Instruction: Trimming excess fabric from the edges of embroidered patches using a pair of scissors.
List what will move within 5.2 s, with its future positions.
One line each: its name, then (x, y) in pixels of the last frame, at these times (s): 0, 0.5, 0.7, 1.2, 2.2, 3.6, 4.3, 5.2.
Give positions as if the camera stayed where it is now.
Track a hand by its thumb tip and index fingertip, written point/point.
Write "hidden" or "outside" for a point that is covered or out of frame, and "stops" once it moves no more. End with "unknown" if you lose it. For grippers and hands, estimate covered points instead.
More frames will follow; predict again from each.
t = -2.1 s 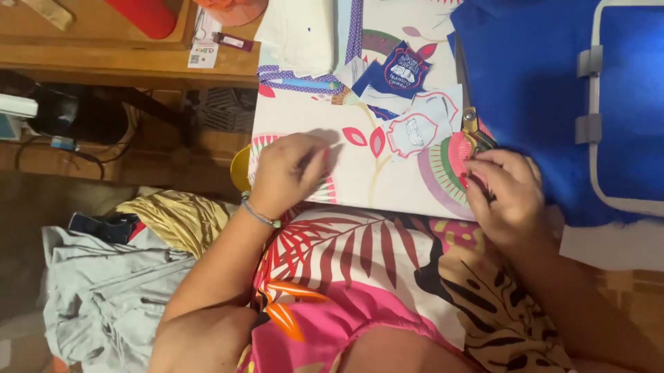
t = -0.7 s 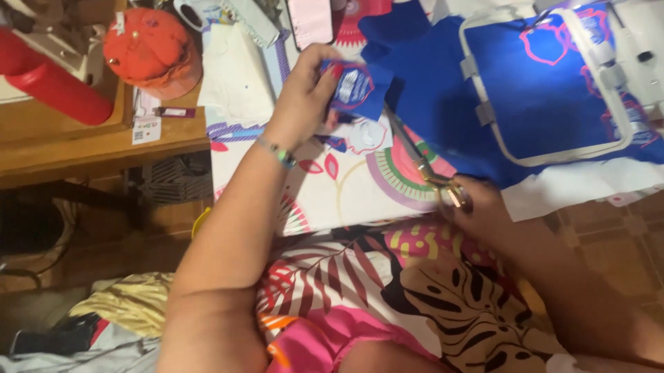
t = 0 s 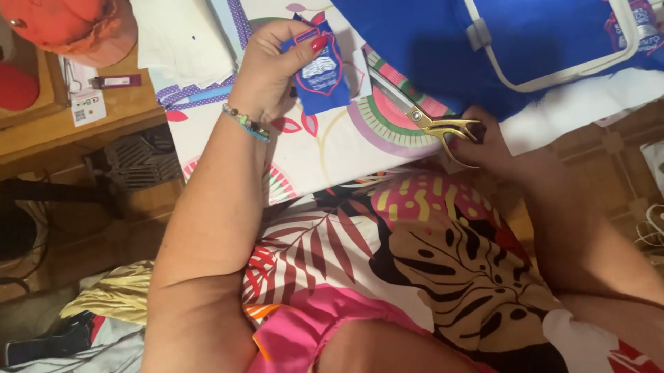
gold-handled scissors: (418, 117) (404, 134) (418, 118) (425, 76) (344, 83) (338, 63) stops
blue embroidered shield patch: (321, 70) (302, 56) (302, 36) (277, 3) (276, 6) (286, 15) (288, 16) (293, 18)
left hand: (320, 42)/(318, 40) (296, 21)/(292, 24) (285, 15)/(282, 28) (268, 6)/(268, 12) (260, 2)/outside (294, 21)/(300, 19) (298, 24)/(302, 19) (300, 23)/(299, 19)
right hand: (449, 139)/(467, 135) (422, 172)/(406, 153) (413, 162)/(412, 145) (401, 141)/(397, 95) (363, 127)/(363, 137) (360, 112)/(340, 89) (359, 106)/(331, 92) (360, 109)/(334, 96)

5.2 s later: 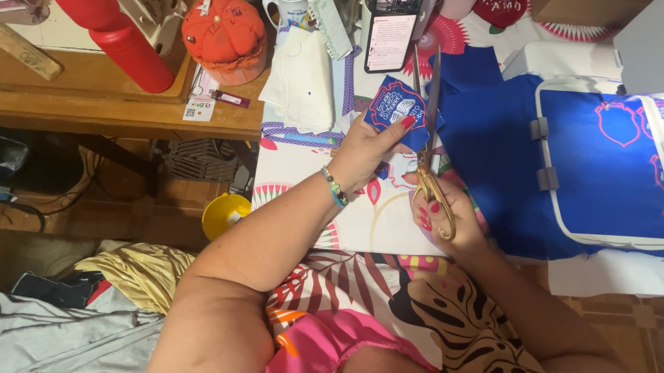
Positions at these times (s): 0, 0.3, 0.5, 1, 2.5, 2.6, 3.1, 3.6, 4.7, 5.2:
blue embroidered shield patch: (399, 111) (402, 115) (402, 115) (403, 115) (398, 124) stops
left hand: (408, 119)/(406, 114) (406, 128)/(405, 126) (413, 124)/(411, 124) (412, 126)/(410, 127) (413, 128)/(410, 125) (414, 129)/(411, 125) (413, 130)/(410, 126) (409, 132)/(406, 130) (413, 135)/(414, 136) (411, 137)/(412, 137)
right hand: (432, 201)/(409, 180) (434, 200)/(409, 177) (433, 201)/(409, 180) (429, 200)/(409, 180) (422, 203)/(409, 172) (424, 202)/(408, 175) (432, 203)/(417, 183) (431, 205)/(419, 184) (430, 205)/(417, 180) (432, 208)/(422, 188)

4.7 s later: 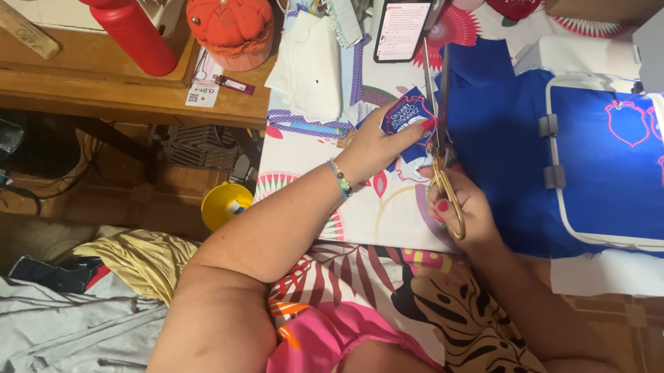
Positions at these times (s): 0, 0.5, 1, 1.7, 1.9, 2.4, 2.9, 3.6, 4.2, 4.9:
blue embroidered shield patch: (410, 118) (408, 118) (407, 120) (405, 120) (405, 120) (409, 128) (408, 130) stops
left hand: (425, 126)/(425, 127) (423, 128)/(423, 128) (423, 130)/(428, 127) (419, 124)/(422, 105) (423, 132)/(428, 116) (423, 137)/(426, 123) (423, 140)/(427, 128) (422, 139)/(427, 129) (421, 136)/(427, 128) (421, 134)/(428, 130)
right hand: (438, 198)/(425, 172) (439, 201)/(429, 181) (441, 204)/(431, 188) (440, 211)/(433, 186) (442, 213)/(430, 190) (440, 210)/(428, 179) stops

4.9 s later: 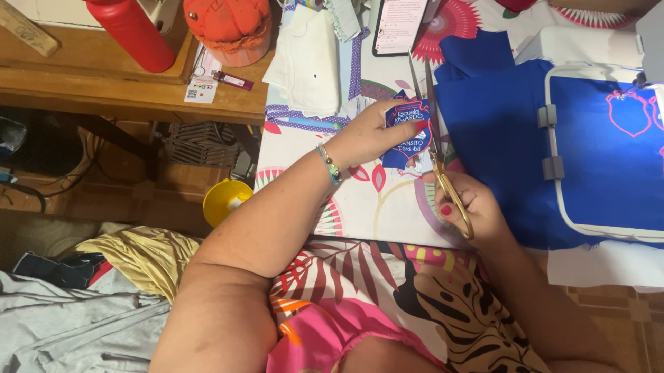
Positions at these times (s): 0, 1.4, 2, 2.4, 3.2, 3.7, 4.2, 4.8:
gold-handled scissors: (436, 157) (435, 158) (440, 159) (441, 159) (441, 154) (457, 152) (474, 121) (440, 119)
blue embroidered shield patch: (408, 130) (413, 136) (419, 142) (419, 141) (426, 145) (420, 147) (423, 162) (394, 97)
left hand: (421, 128)/(428, 124) (419, 121)/(422, 118) (422, 117)/(429, 122) (425, 116)/(431, 122) (425, 116)/(436, 121) (425, 131)/(433, 125) (438, 149)/(441, 138) (396, 82)/(399, 80)
right hand: (442, 204)/(431, 178) (438, 193)/(426, 192) (443, 201)/(435, 198) (436, 196)/(433, 194) (430, 192)/(427, 200) (443, 186)/(441, 180) (435, 164)/(449, 137) (422, 165)/(430, 163)

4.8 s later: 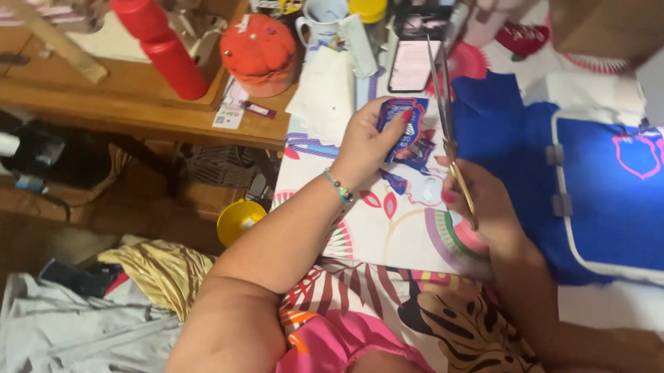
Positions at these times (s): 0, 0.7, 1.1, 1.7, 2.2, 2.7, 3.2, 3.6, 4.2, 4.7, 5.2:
gold-handled scissors: (450, 148) (451, 152) (442, 159) (439, 160) (438, 161) (439, 162) (440, 164) (440, 165) (440, 163) (440, 163) (471, 147)
blue embroidered shield patch: (407, 126) (412, 133) (408, 131) (408, 138) (408, 138) (406, 135) (405, 133) (404, 133) (408, 140) (408, 139) (427, 182)
left hand: (409, 114)/(411, 111) (401, 117)/(413, 122) (407, 117)/(408, 115) (416, 130)/(416, 131) (416, 130)/(416, 130) (417, 127)/(418, 127) (417, 126)/(417, 125) (417, 126)/(417, 126) (422, 134)/(423, 132) (423, 133)/(424, 130) (436, 187)/(446, 170)
right hand: (433, 191)/(441, 190) (430, 198)/(447, 169) (440, 198)/(440, 188) (438, 201)/(435, 176) (435, 201)/(434, 177) (437, 204)/(436, 182) (436, 206)/(437, 186) (437, 204)/(437, 186) (438, 204)/(435, 182) (438, 205)/(437, 187) (442, 188)/(454, 166)

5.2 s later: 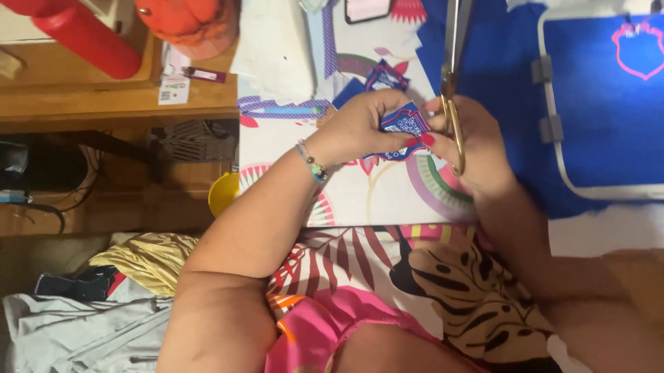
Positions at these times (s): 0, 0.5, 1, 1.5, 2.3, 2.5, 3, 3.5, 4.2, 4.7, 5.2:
gold-handled scissors: (448, 81) (485, 67) (409, 110) (414, 110) (413, 112) (414, 111) (413, 110) (412, 108) (412, 109) (411, 111) (417, 113)
blue embroidered shield patch: (403, 132) (425, 98) (356, 25) (382, 42) (382, 44) (383, 42) (386, 41) (386, 49) (382, 65) (382, 71) (365, 82)
left hand: (412, 138)/(420, 115) (420, 128)/(401, 125) (356, 47)/(357, 54) (380, 65)/(383, 72) (381, 66)/(382, 72) (379, 68)/(380, 74) (378, 68)/(378, 72) (388, 83)/(386, 78) (398, 90)/(396, 83) (388, 103)/(382, 94) (366, 66)/(357, 30)
right hand: (421, 135)/(432, 106) (439, 116)/(450, 100) (418, 161)/(406, 139) (426, 152)/(408, 130) (429, 152)/(408, 129) (426, 154)/(409, 129) (427, 155)/(412, 133) (427, 156)/(410, 132) (430, 158)/(404, 132) (426, 161)/(402, 132) (423, 170)/(402, 135)

